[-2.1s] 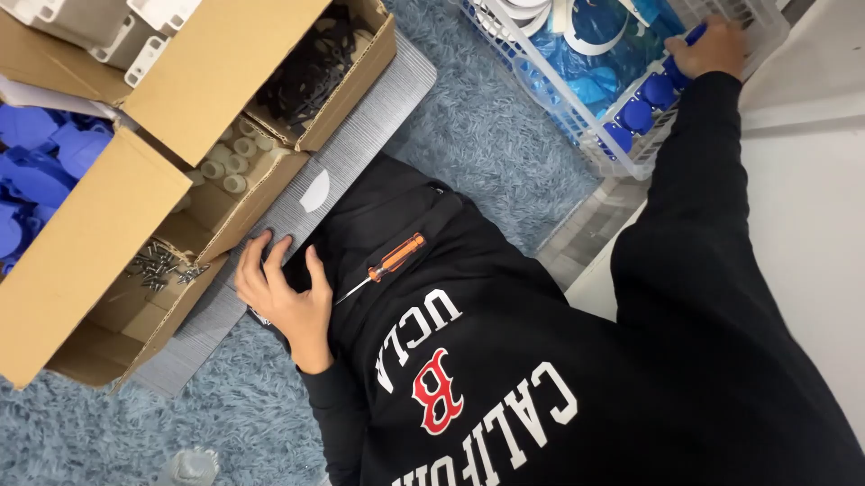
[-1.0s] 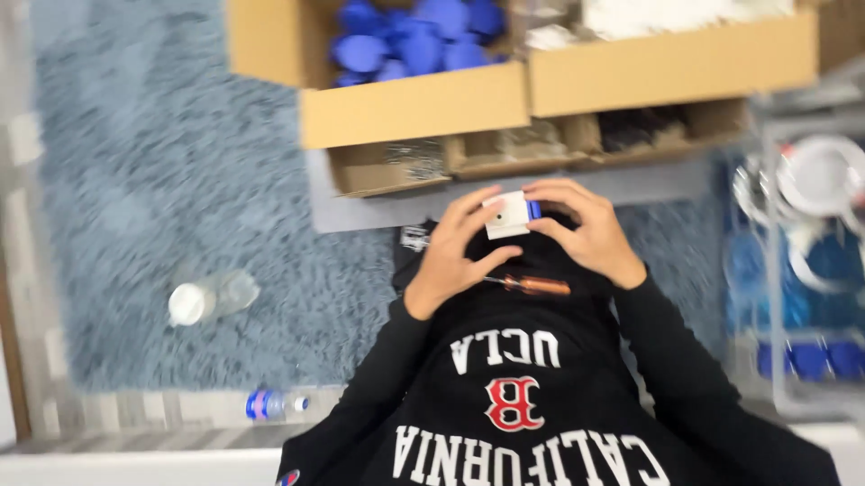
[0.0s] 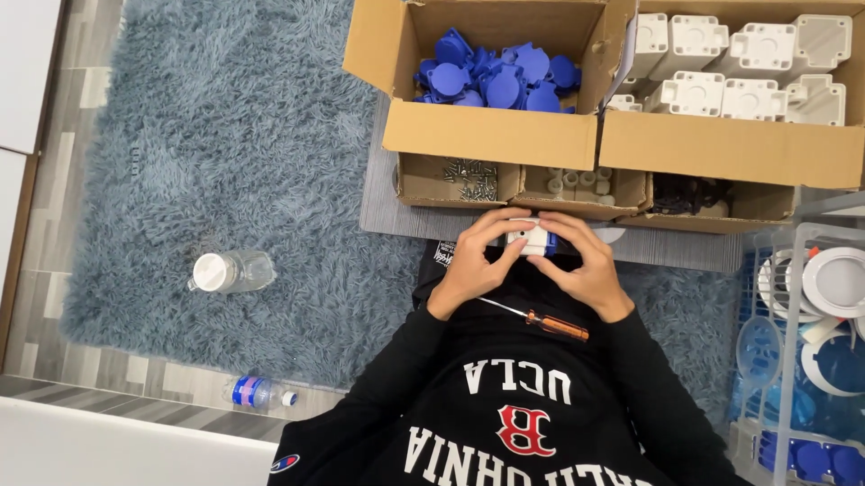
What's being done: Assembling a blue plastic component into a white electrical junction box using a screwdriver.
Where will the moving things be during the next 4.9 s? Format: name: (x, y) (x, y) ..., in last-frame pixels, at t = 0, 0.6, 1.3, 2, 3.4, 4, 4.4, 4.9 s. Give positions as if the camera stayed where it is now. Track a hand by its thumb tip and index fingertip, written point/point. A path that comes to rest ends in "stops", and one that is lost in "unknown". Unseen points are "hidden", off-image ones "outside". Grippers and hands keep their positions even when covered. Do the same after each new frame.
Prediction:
orange-handled screwdriver: (537, 319) (537, 319) (537, 319) (537, 319) (537, 319) (539, 321) (540, 324) (615, 305)
left hand: (526, 240)/(535, 225) (534, 243)/(529, 220) (524, 241)/(537, 221) (523, 239)/(534, 225) (541, 241)/(557, 241) (549, 258)/(553, 227) (550, 260)/(552, 229) (548, 258)/(548, 232)
right hand: (529, 255)/(539, 219) (526, 254)/(538, 221) (526, 254)/(539, 221) (525, 254)/(538, 221) (533, 258)/(546, 224) (552, 335)/(559, 319) (557, 336)/(555, 322) (642, 315)/(638, 299)

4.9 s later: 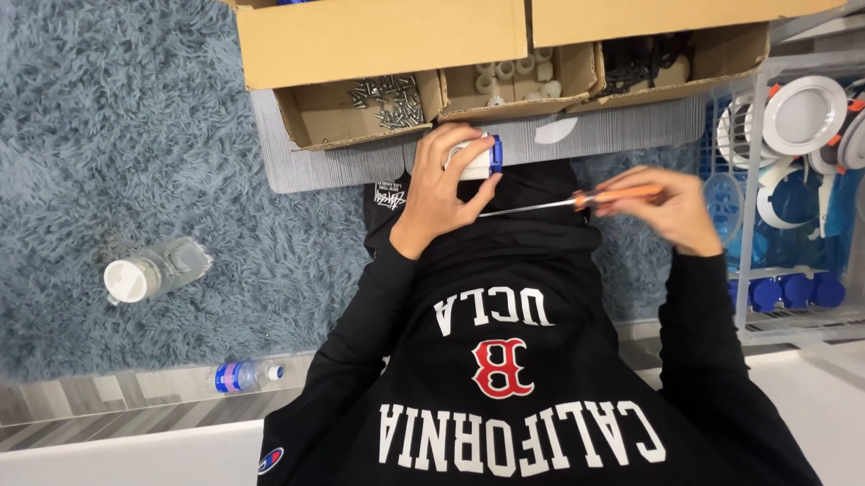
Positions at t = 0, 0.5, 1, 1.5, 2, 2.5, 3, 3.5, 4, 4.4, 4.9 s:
orange-handled screwdriver: (578, 201) (616, 173) (613, 175) (607, 174) (604, 169) (606, 164) stops
right hand: (609, 208)/(603, 190) (672, 169)/(675, 162) (662, 162)/(654, 165) (652, 166)/(634, 153) (653, 175)/(654, 149) (651, 166)/(661, 145) (650, 156)/(655, 144) (653, 149)/(654, 137) (651, 153)/(650, 145) (653, 145)/(642, 139) (656, 145)/(643, 139)

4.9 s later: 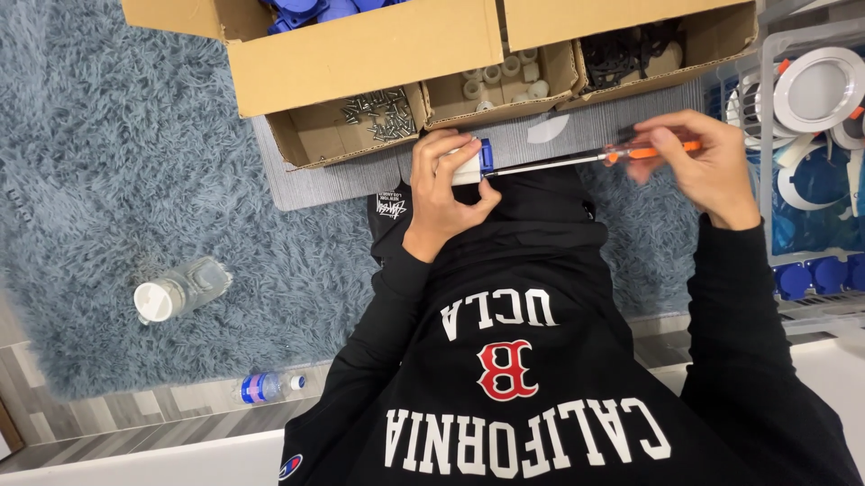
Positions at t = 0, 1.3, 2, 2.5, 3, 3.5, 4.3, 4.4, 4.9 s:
right hand: (650, 135)/(637, 130) (645, 138)/(643, 127) (649, 152)/(660, 121) (648, 158)/(660, 132) (649, 158)/(656, 126) (651, 159)/(653, 127) (656, 151)/(659, 134) (653, 159)/(663, 138) (665, 165)/(675, 150)

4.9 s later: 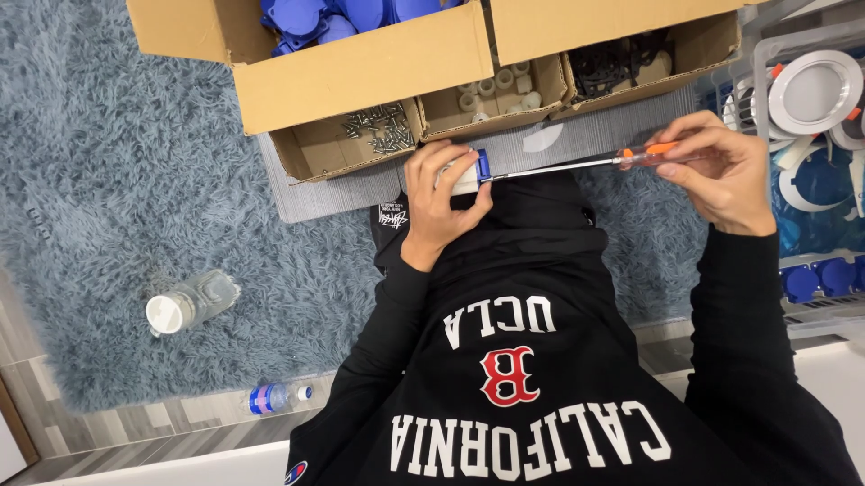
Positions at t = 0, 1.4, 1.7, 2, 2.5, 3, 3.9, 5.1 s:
orange-handled screwdriver: (612, 161) (629, 153) (636, 150) (626, 163) (610, 174) stops
left hand: (486, 176)/(475, 157) (490, 195)/(460, 146) (486, 188)/(465, 146) (477, 199)/(473, 171) (474, 189)/(477, 177) (501, 199)/(483, 170) (501, 201)/(485, 172) (485, 194)/(484, 173)
right hand: (658, 171)/(667, 155) (690, 148)/(687, 137) (702, 145)/(700, 138) (694, 151)/(694, 146) (670, 159)/(674, 153) (655, 158)/(646, 171) (652, 172)/(651, 164) (655, 174)/(663, 161)

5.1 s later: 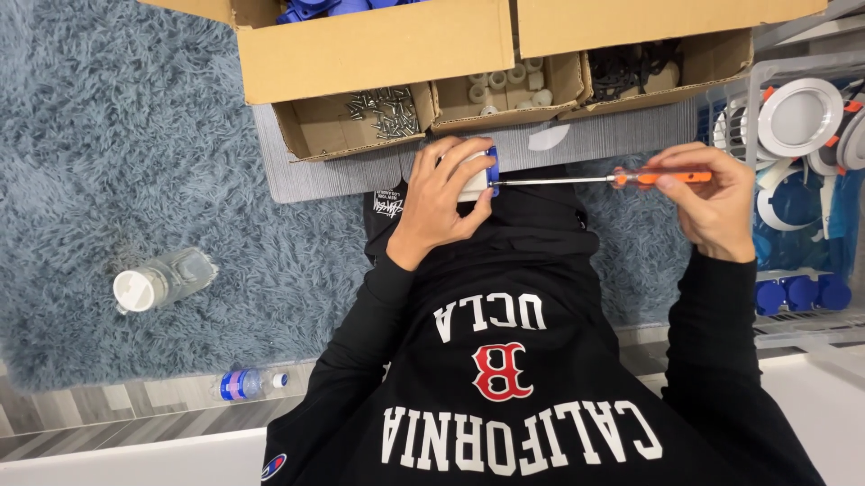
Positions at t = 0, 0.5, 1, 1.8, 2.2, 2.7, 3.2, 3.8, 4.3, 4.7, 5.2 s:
orange-handled screwdriver: (610, 178) (610, 179) (610, 179) (608, 180) (613, 179) (610, 181) (613, 181) (611, 177) (611, 178) (619, 177) (630, 174)
left hand: (490, 185)/(491, 163) (486, 189)/(489, 163) (485, 187)/(488, 163) (487, 186)/(490, 162) (487, 186)/(490, 162) (487, 186)/(489, 162) (487, 186)/(490, 162) (488, 186)/(490, 163) (491, 182)/(490, 164) (496, 175)/(502, 168) (406, 125)/(385, 134)
right hand: (656, 178)/(665, 166) (657, 172)/(658, 167) (657, 172)/(656, 164) (662, 163)/(646, 159) (656, 187)/(669, 170) (656, 185)/(661, 171) (661, 197)/(670, 189) (656, 184)/(660, 161) (654, 184)/(661, 174) (669, 184)/(673, 173) (686, 179)/(688, 168)

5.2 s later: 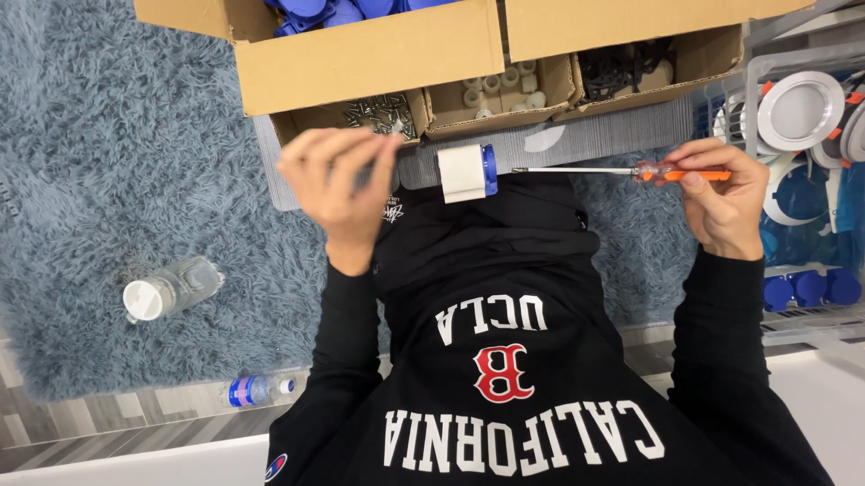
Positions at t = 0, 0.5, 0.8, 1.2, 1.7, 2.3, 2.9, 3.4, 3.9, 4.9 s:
orange-handled screwdriver: (627, 171) (624, 160) (623, 166) (618, 174) (614, 171) (606, 173) stops
left hand: (400, 130)/(379, 139) (501, 194)/(469, 144) (495, 183)/(475, 147) (493, 178)/(479, 179) (489, 178)/(488, 165) (486, 179)/(491, 166) stops
right hand: (683, 176)/(685, 165) (688, 169)/(685, 152) (693, 162)/(687, 154) (687, 170)/(683, 158) (679, 167)/(675, 157) (657, 179)/(662, 164) (653, 171)/(654, 161) (650, 161)/(644, 159) (647, 160)/(639, 161) (653, 156)/(636, 159)

